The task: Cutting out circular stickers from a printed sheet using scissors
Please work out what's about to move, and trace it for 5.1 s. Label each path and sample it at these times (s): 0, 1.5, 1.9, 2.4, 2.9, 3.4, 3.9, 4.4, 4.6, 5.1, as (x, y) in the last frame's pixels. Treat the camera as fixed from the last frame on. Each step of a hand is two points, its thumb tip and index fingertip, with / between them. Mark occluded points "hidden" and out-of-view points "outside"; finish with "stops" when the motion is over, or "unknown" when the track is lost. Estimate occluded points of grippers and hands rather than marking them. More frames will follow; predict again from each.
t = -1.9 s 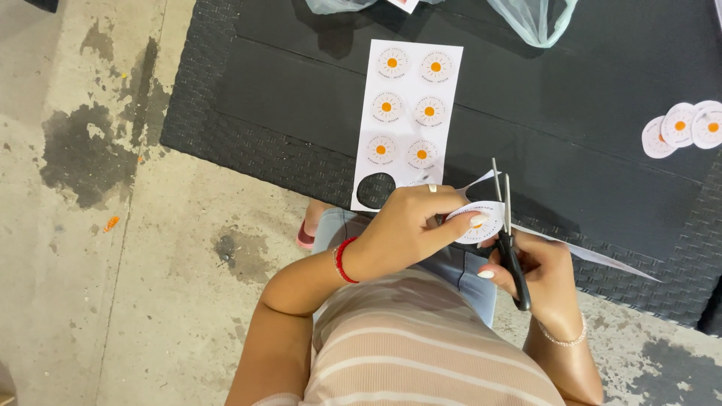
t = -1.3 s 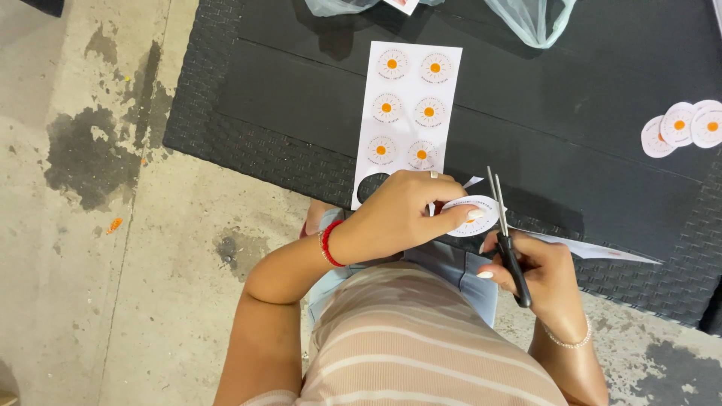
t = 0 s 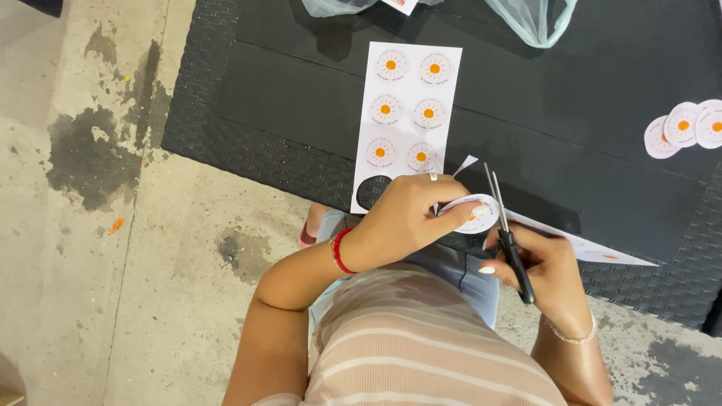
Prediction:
black-handled scissors: (505, 237) (682, 192) (561, 256) (639, 293) (580, 261) (566, 207) (506, 213) (512, 214) stops
single-row strip of sun stickers: (570, 241) (524, 205) (547, 210) (586, 223) (491, 227) (415, 109) (449, 154) (454, 160) stops
round sun sticker: (470, 213) (624, 140) stops
round sun sticker: hidden (502, 188) (522, 198) (534, 222) (488, 274) (454, 127) (484, 175) (487, 181) stops
left hand: (471, 206)/(468, 211) (474, 273)/(498, 228) (438, 234)/(444, 201) (513, 298)/(523, 282) (479, 237)/(485, 214) (404, 135)/(394, 109) (426, 191)/(415, 162) (432, 204)/(431, 174) (432, 202)/(432, 174) (430, 198)/(438, 181)
right hand: (479, 270)/(488, 251) (623, 200)/(660, 185) (528, 270)/(564, 219) (574, 289)/(606, 270) (526, 257)/(559, 241) (526, 235)/(551, 191) (474, 244)/(472, 217) (478, 234)/(484, 224) (477, 232)/(485, 225) (477, 235)/(488, 229)

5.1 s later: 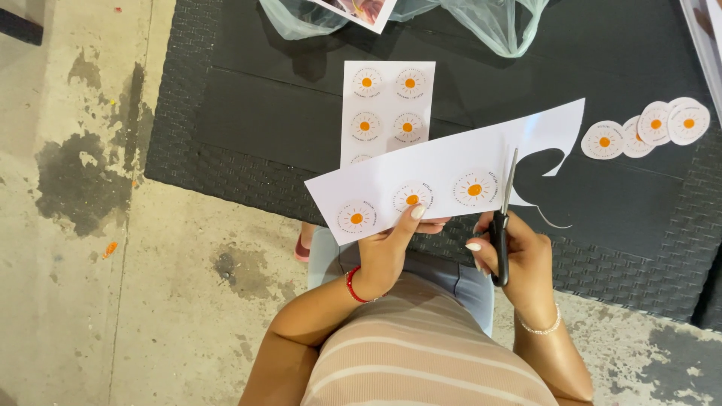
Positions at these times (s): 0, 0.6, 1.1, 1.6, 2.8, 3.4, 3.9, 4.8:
black-handled scissors: (501, 219) (500, 220) (500, 223) (490, 234) (493, 233) (494, 231) (493, 233) (493, 238)
single-row strip of sun stickers: (442, 174) (440, 170) (438, 165) (422, 168) (433, 186) (436, 182) (428, 167) (444, 149)
round sun sticker: (475, 189) (472, 187) (469, 185) (456, 189) (464, 214) (464, 213) (462, 213) (455, 212)
left hand: (418, 209)/(426, 191) (405, 201)/(415, 192) (413, 185)/(416, 175) (452, 190)/(457, 179) (457, 222)/(462, 204) (452, 221)/(458, 208) (443, 217)/(447, 209) (434, 212)/(436, 201)
right hand: (468, 242)/(478, 235) (464, 244)/(477, 239) (466, 247)/(477, 242) (481, 269)/(457, 251) (459, 262)/(472, 252) (463, 258)/(475, 252) (466, 263)/(475, 249) (470, 270)/(477, 256)

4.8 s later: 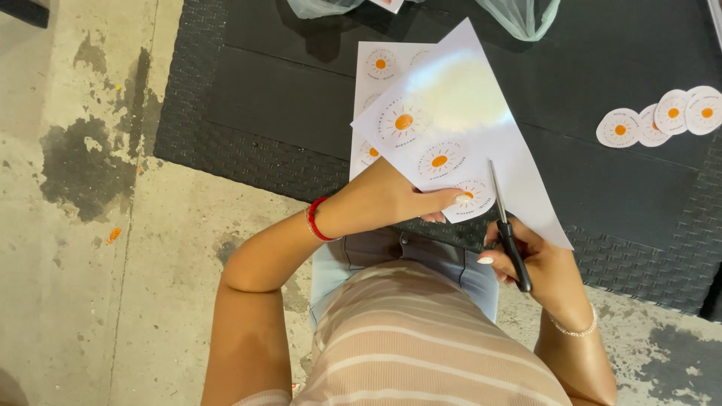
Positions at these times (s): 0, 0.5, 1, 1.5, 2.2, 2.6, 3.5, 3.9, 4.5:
single-row strip of sun stickers: (460, 133) (462, 126) (469, 139) (471, 139) (491, 143) (536, 125) (558, 133) (555, 127) (542, 130)
round sun sticker: (469, 197) (469, 192) (469, 217) (468, 221) (462, 222) (473, 208) (467, 216) stops
left hand: (448, 196)/(449, 187) (456, 186)/(459, 170) (461, 217)/(464, 205) (468, 217)/(472, 216) (459, 216)/(461, 216) (480, 204)/(475, 191) (464, 214)/(463, 215) (470, 216)/(470, 216) (470, 219)/(471, 224)
right hand: (479, 259)/(487, 245) (484, 269)/(473, 240) (478, 263)/(472, 257) (474, 257)/(484, 254) (478, 260)/(486, 256) (473, 250)/(477, 239) (475, 250)/(486, 245) (467, 256)/(479, 250) (469, 252)/(479, 250)

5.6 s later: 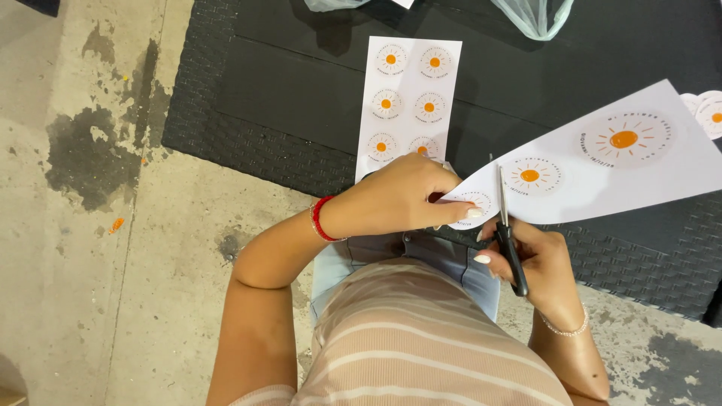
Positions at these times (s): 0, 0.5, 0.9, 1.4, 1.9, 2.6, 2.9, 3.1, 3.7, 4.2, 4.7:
single-row strip of sun stickers: (587, 167) (587, 182) (587, 188) (554, 172) (576, 210) (574, 214) (571, 219) (567, 220) (562, 212) (556, 216) (542, 217)
round sun sticker: (469, 210) (466, 206) (468, 203) (479, 203) (479, 212) (479, 208) (478, 207) (478, 206) (479, 209) (476, 211) (482, 200)
left hand: (466, 202)/(431, 216) (467, 200)/(427, 206) (468, 198)/(426, 201) (477, 195)/(473, 193) (475, 211)/(479, 203) (475, 203)/(476, 200) (473, 199)/(462, 208) (475, 197)/(457, 208) (481, 208)/(454, 216) (480, 209)/(456, 217) (478, 192)/(450, 202)
right hand: (475, 257)/(480, 238) (476, 261)/(484, 244) (475, 262)/(484, 248) (497, 261)/(467, 231) (478, 259)/(485, 251) (478, 256)/(490, 256) (480, 261)/(488, 249) (481, 262)/(487, 249) (478, 261)/(489, 257) (479, 258)/(495, 258) (483, 255)/(491, 241)

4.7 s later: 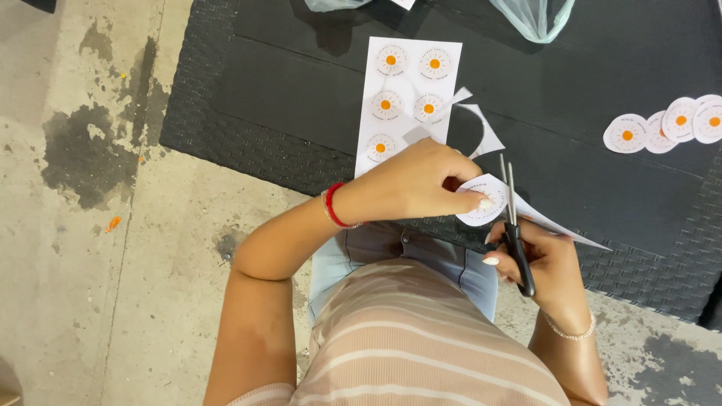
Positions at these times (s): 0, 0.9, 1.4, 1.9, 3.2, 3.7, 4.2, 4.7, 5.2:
left hand: (478, 194)/(450, 204) (489, 208)/(492, 211) (488, 206)/(491, 208) (489, 206)/(489, 212) (483, 197)/(482, 201) (484, 210)/(484, 214) (489, 210)/(454, 221) (486, 205)/(439, 215) (480, 200)/(445, 216)
right hand: (482, 257)/(490, 243) (476, 249)/(492, 245) (476, 243)/(491, 242) (481, 248)/(496, 248) (483, 261)/(491, 247) stops

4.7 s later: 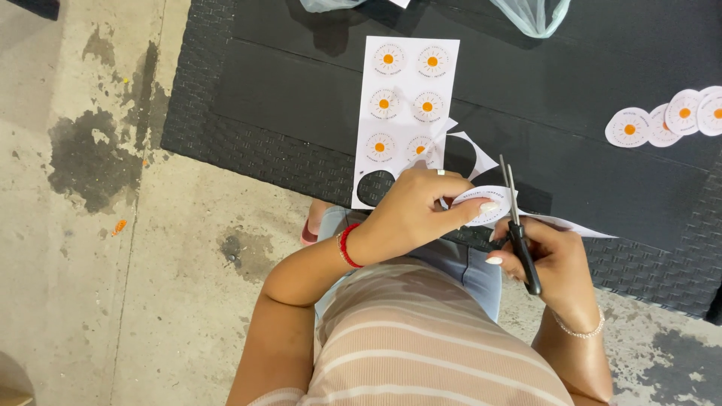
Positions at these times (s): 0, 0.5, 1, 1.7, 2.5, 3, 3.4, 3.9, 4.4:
black-handled scissors: (516, 226) (515, 228) (515, 230) (516, 229) (577, 213) (696, 110) (528, 232) (650, 260) (627, 226)
single-row strip of sun stickers: (541, 220) (539, 216) (544, 217) (545, 214) (510, 178) (496, 193) (494, 189) (495, 235) (574, 172)
round sun sticker: (483, 205) (478, 200) (483, 208) (481, 209) (484, 205) (612, 138) stops
left hand: (486, 202)/(438, 212) (480, 197)/(445, 213) (484, 203)/(435, 212) (484, 203)/(435, 213) (484, 200)/(440, 211) (441, 213)/(450, 202) (388, 208)/(390, 187) (480, 258)/(480, 255) (440, 249)/(467, 191)
right hand: (489, 259)/(498, 246) (487, 259)/(499, 249) (492, 265)/(496, 247) (490, 260)/(501, 250) (515, 237)/(532, 211) (631, 140)/(667, 123) (494, 242)/(523, 207) (591, 258)/(628, 249) (548, 217)/(588, 212)

